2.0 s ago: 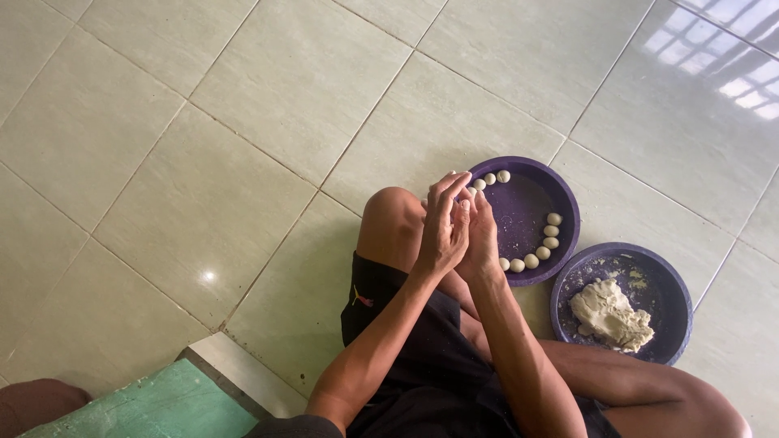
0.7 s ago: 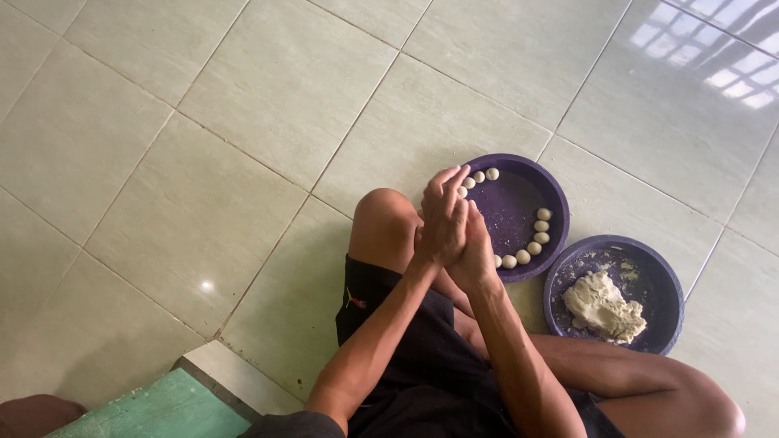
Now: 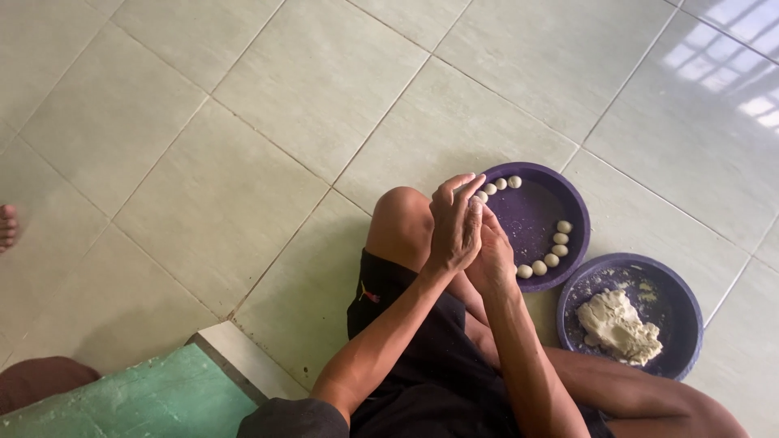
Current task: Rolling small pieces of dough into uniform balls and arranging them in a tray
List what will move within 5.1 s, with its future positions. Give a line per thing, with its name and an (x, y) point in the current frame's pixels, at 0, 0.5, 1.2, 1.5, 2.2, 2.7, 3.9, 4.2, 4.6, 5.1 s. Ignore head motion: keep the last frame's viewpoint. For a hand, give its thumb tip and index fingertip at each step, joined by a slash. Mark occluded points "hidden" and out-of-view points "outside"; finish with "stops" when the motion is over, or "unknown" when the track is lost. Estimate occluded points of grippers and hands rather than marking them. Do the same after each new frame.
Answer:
left hand: (475, 204)/(484, 175) (462, 205)/(471, 176) (481, 210)/(493, 182) (479, 210)/(492, 181) (484, 210)/(496, 183) (508, 239)/(527, 210) (388, 201)/(387, 163) stops
right hand: (467, 228)/(471, 201) (455, 215)/(457, 189) (473, 212)/(464, 190) (477, 211)/(462, 191) (494, 210)/(467, 195) (514, 209)/(484, 191) (399, 181)/(372, 172) (398, 181)/(372, 171) (391, 185)/(366, 175) (390, 186)/(365, 176)

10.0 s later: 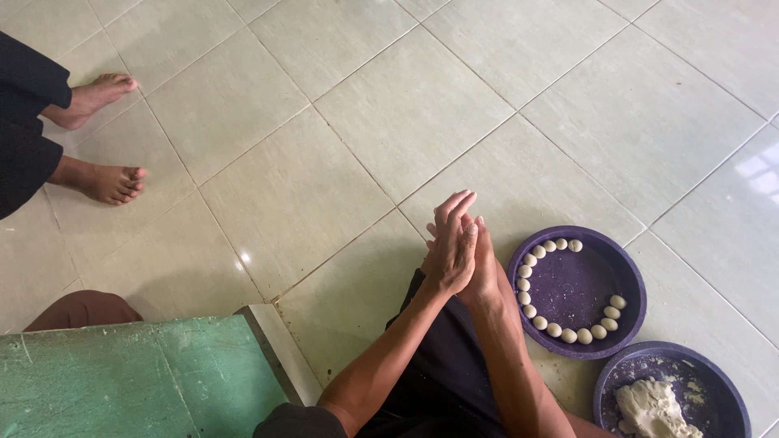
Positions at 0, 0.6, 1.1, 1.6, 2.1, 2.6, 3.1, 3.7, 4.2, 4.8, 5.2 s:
left hand: (470, 226)/(474, 195) (462, 246)/(462, 202) (468, 240)/(469, 196) (464, 234)/(463, 189) (463, 232)/(464, 189) (465, 234)/(466, 190) (464, 237)/(466, 192) (467, 245)/(467, 204) (467, 241)/(469, 199) (470, 239)/(470, 196) (465, 231)/(463, 191)
right hand: (473, 213)/(449, 196) (477, 225)/(454, 206) (475, 226)/(451, 207) (472, 227)/(447, 206) (472, 228)/(448, 205) (470, 227)/(445, 203) (471, 226)/(445, 200) (497, 222)/(473, 197) (494, 222)/(471, 198) (523, 244)/(502, 222) (529, 248)/(507, 226)

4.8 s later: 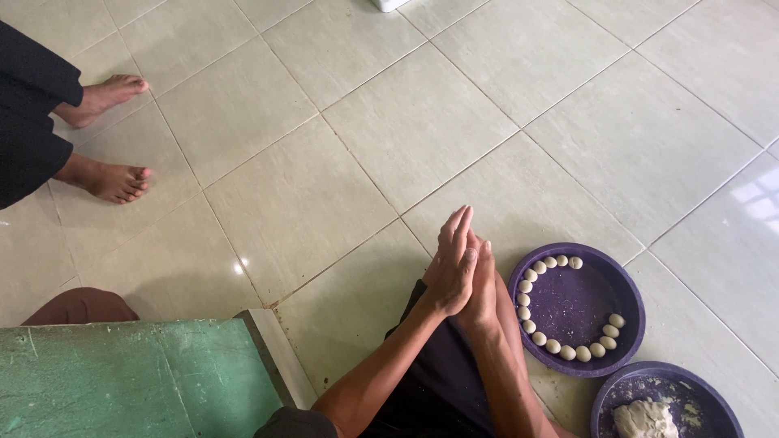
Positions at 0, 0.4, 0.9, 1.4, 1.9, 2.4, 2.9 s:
left hand: (470, 253)/(472, 211) (466, 245)/(465, 206) (475, 247)/(476, 207) (471, 242)/(472, 203) (493, 259)/(493, 219) (493, 253)/(495, 212) (505, 275)/(503, 228)

